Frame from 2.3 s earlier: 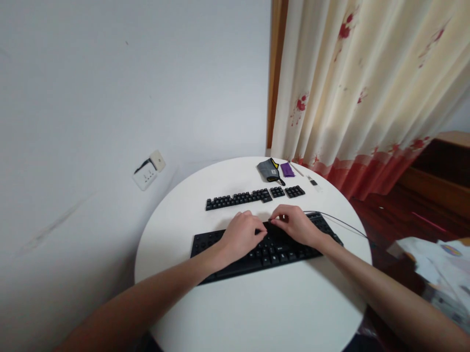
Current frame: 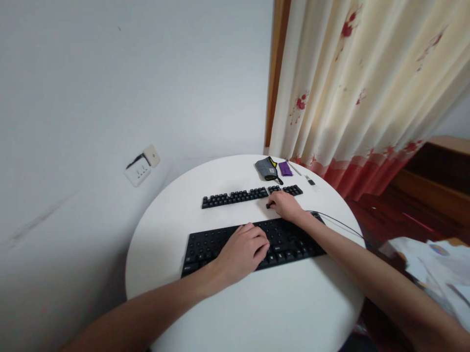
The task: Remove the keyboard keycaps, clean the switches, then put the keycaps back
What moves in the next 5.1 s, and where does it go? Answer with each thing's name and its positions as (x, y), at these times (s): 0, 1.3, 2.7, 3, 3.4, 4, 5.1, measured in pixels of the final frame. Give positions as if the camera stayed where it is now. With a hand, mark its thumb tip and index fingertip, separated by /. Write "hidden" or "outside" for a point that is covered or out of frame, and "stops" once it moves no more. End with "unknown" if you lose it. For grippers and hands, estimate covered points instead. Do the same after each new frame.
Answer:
wide black keycap: (269, 205) (281, 242) hidden hidden hidden hidden hidden
black keycap: hidden hidden (289, 195) (293, 199) (312, 229) hidden hidden
black keycap: hidden hidden (295, 197) (297, 199) (318, 221) (317, 230) hidden
left hand: (270, 245)/(270, 250) (274, 251)/(278, 247) (289, 194)/(289, 196) (294, 200)/(294, 202) (312, 228)/(314, 231) (317, 233)/(313, 238) (255, 217)/(256, 229)
right hand: (272, 205)/(269, 206) (282, 246)/(277, 244) (297, 198)/(295, 200) (299, 199)/(297, 200) (319, 222)/(317, 224) (319, 231)/(316, 235) (300, 195)/(296, 194)

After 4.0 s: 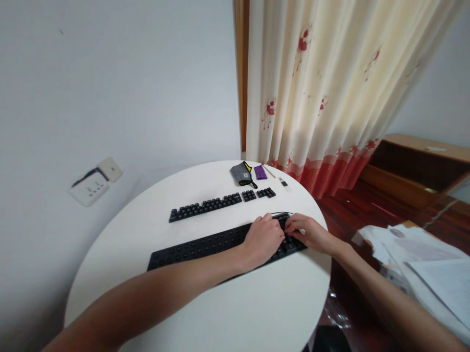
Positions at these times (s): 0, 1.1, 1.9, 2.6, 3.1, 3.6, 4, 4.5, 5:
black keycap: hidden (271, 196) (290, 219) (292, 231) hidden hidden hidden hidden hidden
long black keycap: hidden hidden (271, 194) (271, 194) (271, 194) (273, 192) (286, 201) (300, 226) (298, 229)
left hand: (286, 236)/(283, 240) (213, 230)/(217, 241) (139, 255)/(146, 258) (143, 259)/(149, 259) (143, 260)/(151, 260) (144, 262)/(151, 263) (142, 262)/(150, 264) (153, 263)/(159, 260) (154, 262)/(160, 261)
right hand: (288, 233)/(286, 238) (274, 198)/(270, 197) (290, 223)/(288, 223) (294, 232)/(292, 236) (292, 226)/(294, 232) (274, 193)/(273, 193) (288, 202)/(286, 199) (299, 225)/(297, 224) (298, 227)/(294, 225)

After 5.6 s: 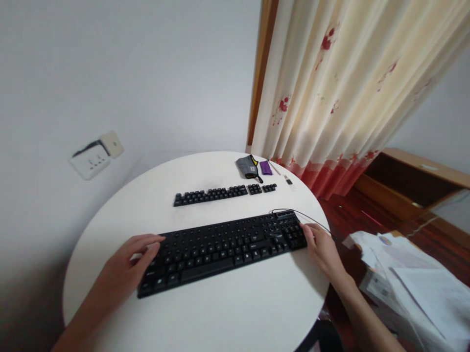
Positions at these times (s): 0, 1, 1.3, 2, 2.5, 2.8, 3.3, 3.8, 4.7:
wide black keycap: (177, 204) (177, 204) (177, 204) (178, 211) (165, 229) (159, 255) (162, 259) stops
black keycap: hidden hidden hidden (185, 215) (179, 230) (169, 254) (167, 258) (166, 261) hidden
left hand: (158, 246)/(161, 242) (143, 207)/(144, 203) (165, 203)/(169, 201) (174, 214)/(177, 212) (160, 230)/(164, 229) (152, 256)/(159, 256) (155, 259)/(163, 259) (154, 265)/(159, 270) (186, 210)/(192, 206)
right hand: (302, 226)/(296, 231) (295, 204)/(292, 201) (219, 213)/(217, 208) (186, 216)/(187, 217) (178, 231)/(177, 231) (171, 255)/(166, 255) (172, 258)/(166, 262) (166, 267)/(170, 269) (196, 211)/(194, 209)

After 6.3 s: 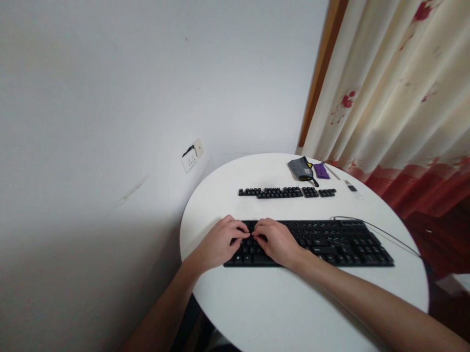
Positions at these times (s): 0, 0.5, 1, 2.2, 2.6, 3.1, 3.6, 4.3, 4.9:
black keycap: hidden hidden hidden (260, 212) (260, 233) (261, 236) hidden hidden hidden
black keycap: hidden hidden hidden (265, 212) (265, 233) (265, 236) hidden hidden hidden
left hand: (241, 237)/(254, 239) (234, 232)/(250, 235) (255, 185)/(261, 183) (259, 212)/(261, 213) (261, 234)/(263, 236) (263, 240)/(262, 244) (264, 204)/(266, 202) (266, 199)/(269, 197) (267, 201)/(269, 200)
right hand: (257, 237)/(253, 240) (258, 237)/(255, 241) (279, 212)/(274, 209) (267, 213)/(265, 214) (268, 234)/(264, 234) (267, 238)/(267, 242) (278, 212)/(274, 207) (278, 202)/(274, 199) (276, 200)/(274, 200)

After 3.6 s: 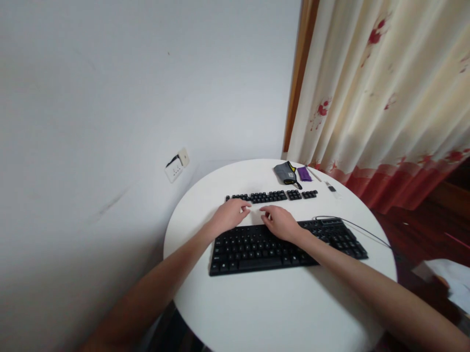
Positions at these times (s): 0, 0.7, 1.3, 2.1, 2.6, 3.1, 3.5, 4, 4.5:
black keycap: hidden (254, 202) (254, 204) (259, 238) (260, 241) hidden hidden hidden hidden
black keycap: hidden (261, 203) (260, 205) (263, 237) (265, 240) hidden hidden hidden hidden
black keycap: hidden hidden hidden hidden hidden hidden (263, 200) (264, 203) (271, 234)
black keycap: hidden hidden hidden hidden hidden hidden (268, 202) (273, 211) (276, 234)
left hand: (250, 210)/(252, 208) (253, 205)/(255, 202) (253, 206)/(256, 206) (260, 240)/(261, 240) (262, 246)/(257, 249) (261, 204)/(263, 202) (262, 202)/(264, 204) (262, 203)/(264, 204) (272, 235)/(275, 238)
right hand: (263, 217)/(260, 212) (264, 207)/(260, 204) (262, 206)/(260, 205) (267, 239)/(263, 239) (267, 242)/(269, 248) (271, 208)/(268, 199) (271, 203)/(269, 206) (275, 212)/(273, 213) (279, 236)/(276, 237)

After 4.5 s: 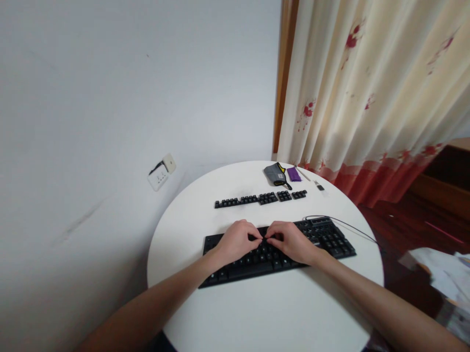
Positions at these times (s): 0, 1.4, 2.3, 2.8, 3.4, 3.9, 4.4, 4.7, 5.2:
black keycap: hidden hidden (267, 213) (275, 237) (274, 240) (276, 242) hidden hidden hidden
black keycap: hidden hidden (273, 214) (279, 236) (279, 238) (281, 241) hidden hidden hidden
black keycap: hidden hidden hidden (272, 200) (272, 200) (272, 200) (270, 200) (271, 204) (284, 228)
wide black keycap: hidden hidden hidden (276, 200) (276, 200) (276, 200) (275, 200) (277, 207) (290, 219)
left hand: (262, 240)/(265, 243) (260, 210)/(262, 210) (266, 214)/(266, 214) (273, 238)/(275, 240) (275, 242)/(276, 245) (278, 242)/(274, 247) (270, 203)/(271, 200) (270, 204)/(271, 206) (281, 227)/(283, 230)
right hand: (269, 240)/(266, 242) (274, 212)/(269, 207) (275, 215)/(274, 215) (280, 238)/(278, 241) (283, 240)/(278, 243) (284, 243)/(281, 247) (278, 204)/(275, 198) (279, 206)/(277, 208) (290, 219)/(288, 220)

